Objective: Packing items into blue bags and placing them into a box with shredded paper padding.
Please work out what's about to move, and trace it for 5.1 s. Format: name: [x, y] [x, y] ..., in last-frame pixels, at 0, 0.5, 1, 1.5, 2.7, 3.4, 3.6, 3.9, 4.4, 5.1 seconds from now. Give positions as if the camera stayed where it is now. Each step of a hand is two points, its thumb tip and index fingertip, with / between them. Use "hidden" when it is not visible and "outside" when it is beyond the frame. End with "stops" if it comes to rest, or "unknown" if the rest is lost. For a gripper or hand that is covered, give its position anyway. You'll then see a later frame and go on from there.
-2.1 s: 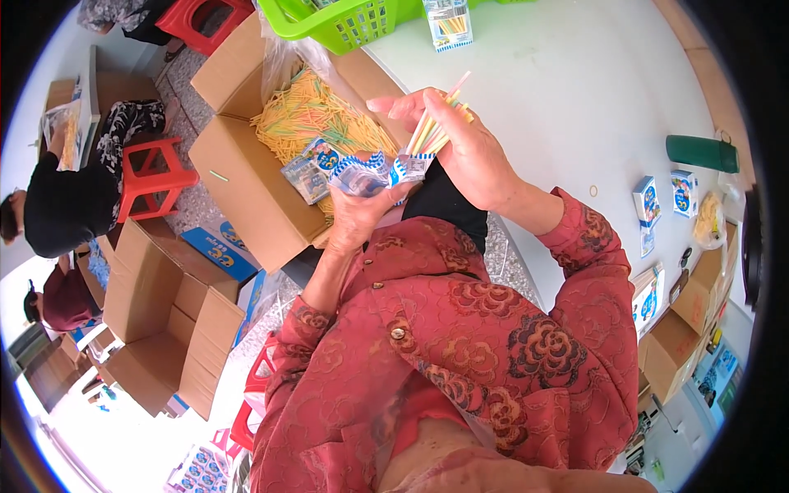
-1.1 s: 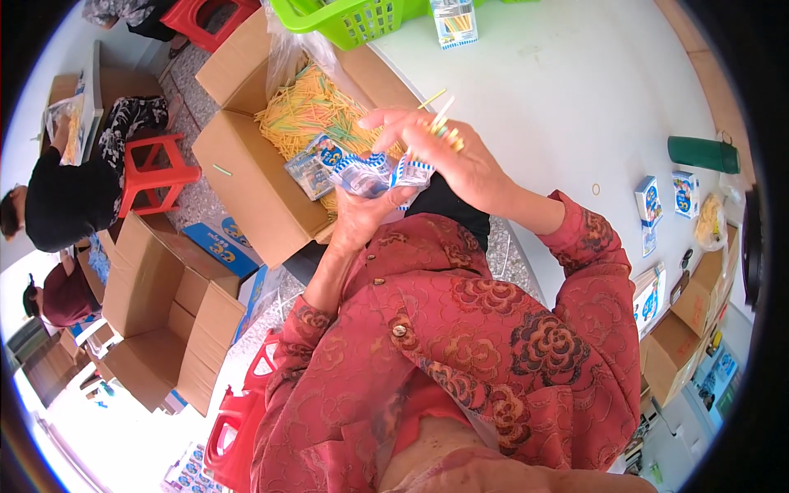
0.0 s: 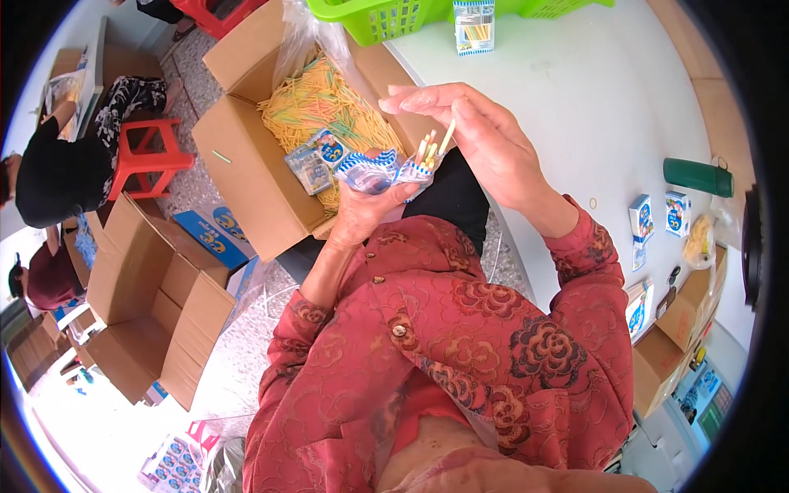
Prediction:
stack of blue-striped plastic bags: [366, 173] [364, 175] [342, 171] [345, 172] [338, 168] [357, 155] [361, 156] [374, 148] [346, 141] [315, 148]
blue-striped plastic bag: [417, 175] [415, 172] [398, 163] [400, 163] [393, 154] [482, 48] [472, 45] stops
bunch of pastel sticks: [429, 150] [428, 148] [397, 141] [403, 140] [394, 146] [481, 49] [468, 47] hidden hidden hidden
single yellow stick: [446, 137] [441, 119] [438, 109] [440, 90] hidden hidden hidden hidden hidden hidden
left hand: [415, 185]/[397, 161] [411, 186]/[393, 160] [391, 181]/[372, 151] [393, 180]/[375, 154] [387, 177]/[373, 152] [385, 159]/[387, 146] [387, 163]/[386, 150] [394, 167]/[391, 152] [361, 163]/[359, 153] [334, 159]/[329, 151]
right hand: [458, 102]/[405, 106] [433, 123]/[388, 124] [443, 110]/[427, 91] [438, 95]/[431, 78] [401, 166]/[391, 152] [483, 41]/[492, 22] [400, 130]/[402, 101] [374, 156]/[381, 134] [360, 129]/[371, 121] [316, 146]/[314, 131]

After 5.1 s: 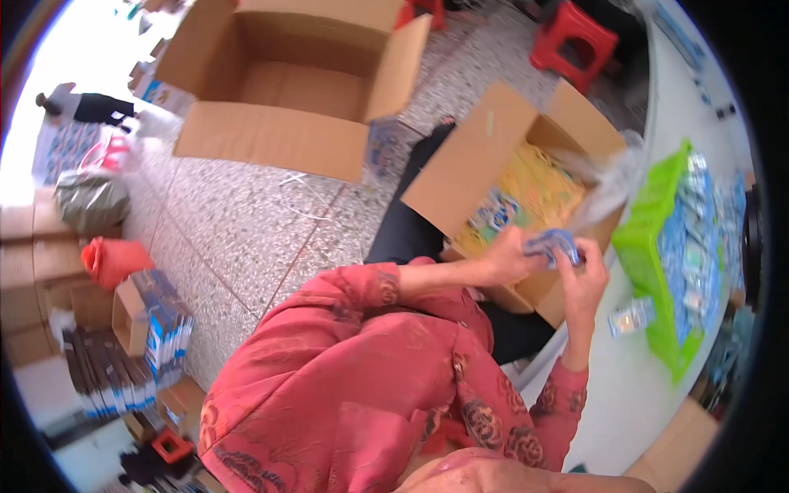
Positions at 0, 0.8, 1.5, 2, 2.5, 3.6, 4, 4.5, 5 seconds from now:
stack of blue-striped plastic bags: [551, 246] [520, 252] [512, 238] [508, 242] [497, 230] [483, 259] [489, 237] [495, 228] [495, 227]
blue-striped plastic bag: hidden hidden [545, 257] [537, 267] [528, 258] [507, 274] [515, 252] [521, 250] [522, 237]
left hand: [543, 262]/[545, 253] [526, 273]/[532, 259] [525, 265]/[526, 247] [517, 271]/[523, 241] [513, 260]/[509, 233] [494, 288]/[496, 265] [500, 262]/[505, 245] [510, 250]/[505, 235] [508, 250]/[505, 234]
right hand: [559, 252]/[571, 249] [546, 266]/[552, 257] [543, 264]/[552, 257] [541, 271]/[548, 258] [540, 275]/[555, 266] [511, 287]/[519, 282] [510, 276]/[517, 273] [529, 266]/[536, 254] [525, 259]/[528, 250]

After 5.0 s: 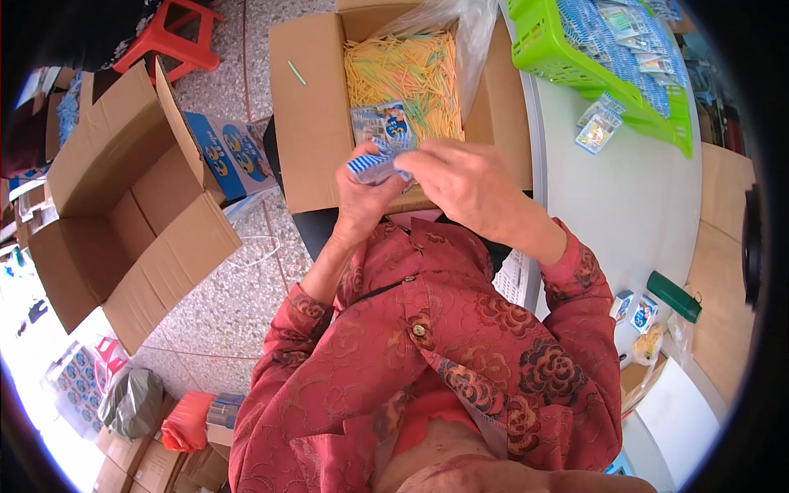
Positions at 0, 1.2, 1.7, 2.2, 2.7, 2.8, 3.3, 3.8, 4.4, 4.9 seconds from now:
stack of blue-striped plastic bags: [374, 165] [323, 167] [317, 165] [319, 166] [325, 183] [324, 187] [343, 187] [372, 173] [386, 149] [400, 136]
blue-striped plastic bag: [404, 155] [363, 161] [358, 158] [361, 158] [369, 175] [369, 179] [388, 178] [403, 171] [422, 142] [431, 137]
bunch of yellow sticks: hidden hidden hidden [393, 90] [412, 161] [411, 167] [462, 97] [448, 163] [444, 109] [465, 121]
left hand: [406, 173]/[390, 162] [358, 165]/[343, 156] [354, 165]/[338, 152] [355, 164]/[340, 153] [364, 186]/[346, 167] [367, 194]/[347, 170] [380, 191]/[363, 176] [403, 182]/[389, 166] [418, 160]/[405, 142] [431, 150]/[421, 135]
right hand: [422, 180]/[415, 170] [384, 89]/[392, 80] [387, 85]/[386, 80] [390, 85]/[397, 80] [406, 167]/[412, 164] [407, 181]/[413, 177] [444, 114]/[440, 108] [438, 162]/[439, 146] [440, 127]/[438, 113] [473, 118]/[438, 105]

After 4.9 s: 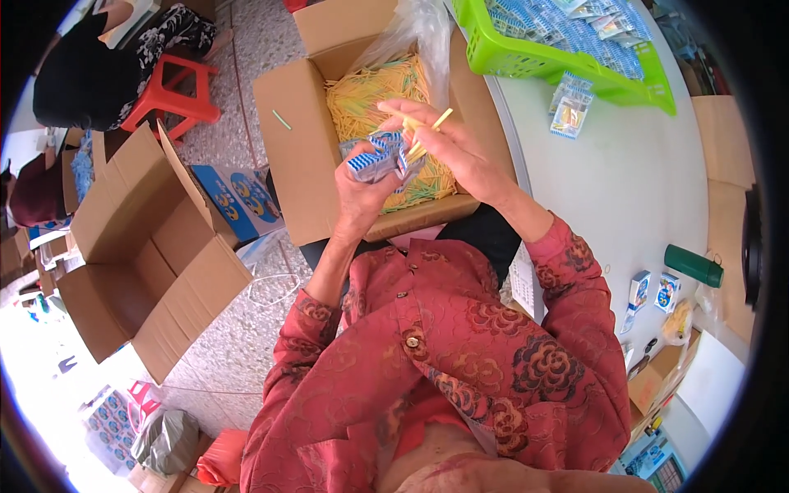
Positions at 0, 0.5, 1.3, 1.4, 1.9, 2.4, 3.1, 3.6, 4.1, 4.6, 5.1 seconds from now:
stack of blue-striped plastic bags: [372, 161] [374, 171] [360, 179] [347, 177] [311, 197] [311, 199] [332, 197] [349, 187] [348, 171] [347, 155] [336, 164]
blue-striped plastic bag: [401, 157] [404, 166] [393, 173] [391, 170] [356, 192] [357, 193] [373, 193] [389, 186] [385, 166] [383, 147] [377, 162]
bunch of yellow sticks: [417, 136] [409, 144] [409, 150] [401, 150] [360, 165] [360, 167] [381, 170] [399, 164] [401, 143] [384, 120] [381, 129]
bunch of green sticks: hidden hidden hidden hidden hidden hidden [446, 115] [434, 132] [414, 118] [385, 111] [395, 128]
left hand: [403, 169]/[391, 157] [407, 183]/[394, 158] [397, 186]/[383, 165] [387, 187]/[369, 162] [357, 200]/[329, 178] [356, 202]/[329, 182] [370, 199]/[354, 184] [383, 191]/[368, 178] [377, 176]/[365, 164] [377, 160]/[366, 149] [375, 168]/[360, 153]
right hand: [422, 131]/[390, 126] [415, 149]/[387, 141] [397, 165]/[367, 141] [406, 143]/[373, 121] [416, 186]/[419, 175] [414, 186]/[414, 179] [447, 113]/[446, 111] [436, 133]/[426, 120] [411, 118]/[407, 115] [393, 126]/[390, 116] [420, 131]/[416, 129]

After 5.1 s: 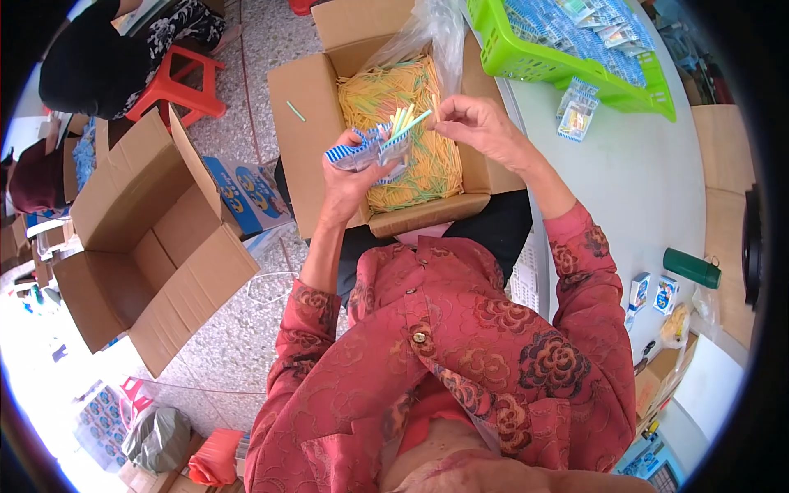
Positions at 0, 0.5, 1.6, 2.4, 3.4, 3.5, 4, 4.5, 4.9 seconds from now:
stack of blue-striped plastic bags: [354, 154] [371, 152] [409, 152] [425, 163] [389, 174] [388, 180] [387, 183] [367, 183] [349, 172]
blue-striped plastic bag: [394, 154] [404, 153] [573, 120] stops
blue-striped plastic bag: hidden hidden hidden hidden [425, 165] [425, 172] [424, 171] [402, 176] [377, 168]
bunch of yellow sticks: [399, 122] [406, 120] [569, 125] hidden hidden hidden hidden hidden hidden
single orange stick: [435, 108] [432, 113] [599, 119] [517, 138] [465, 175] [457, 178] [446, 174] [442, 188] [406, 176]
left hand: [392, 160]/[378, 145] [403, 168]/[387, 139] [437, 171]/[428, 150] [450, 185]/[435, 154] [415, 183]/[404, 168] [413, 183]/[399, 170] [422, 191]/[406, 172] [400, 185]/[386, 172] [384, 171]/[370, 161]
right hand: [438, 125]/[433, 123] [424, 136]/[427, 141] [592, 118]/[588, 126] [512, 145]/[502, 137] [440, 179]/[440, 150] [438, 180]/[436, 152] [430, 179]/[432, 165] [428, 186]/[417, 163] [400, 184]/[400, 174]

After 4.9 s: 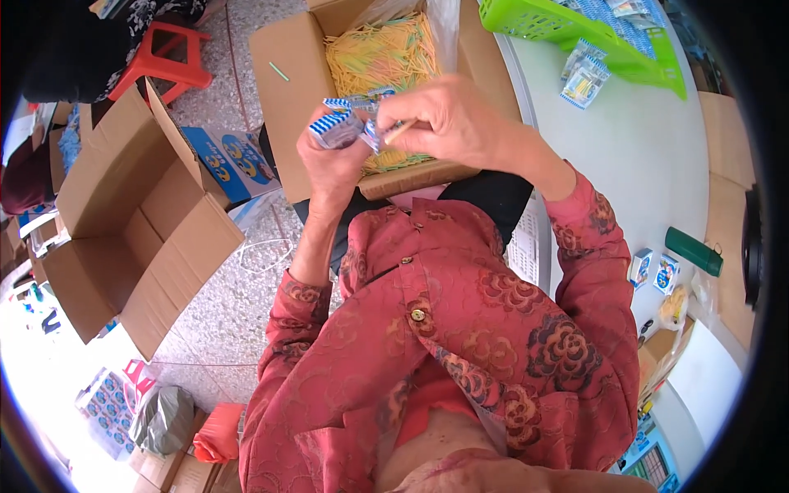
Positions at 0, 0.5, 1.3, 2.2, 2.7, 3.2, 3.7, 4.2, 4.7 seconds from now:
stack of blue-striped plastic bags: [335, 129] [297, 141] [309, 151] [321, 140] [324, 141] [304, 153] [312, 166] [325, 169] [343, 161]
blue-striped plastic bag: [366, 123] [339, 116] [343, 130] [356, 120] [359, 121] [338, 131] [347, 145] [364, 151] [380, 146]
bunch of yellow and orange sticks: hidden hidden hidden hidden [401, 47] [396, 126] [401, 149] [410, 145] [420, 76]
left hand: [375, 127]/[359, 117] [343, 133]/[321, 120] [346, 144]/[325, 137] [357, 136]/[337, 134] [361, 139]/[342, 136] [345, 148]/[328, 139] [351, 167]/[332, 153] [365, 168]/[344, 162] [377, 161]/[359, 154]
right hand: [392, 140]/[392, 129] [424, 87]/[426, 95] [397, 60]/[399, 59] [387, 70]/[396, 64] [398, 61]/[400, 61] [389, 128]/[383, 131] [391, 154]/[386, 157] [397, 147]/[393, 162] [415, 63]/[401, 93]

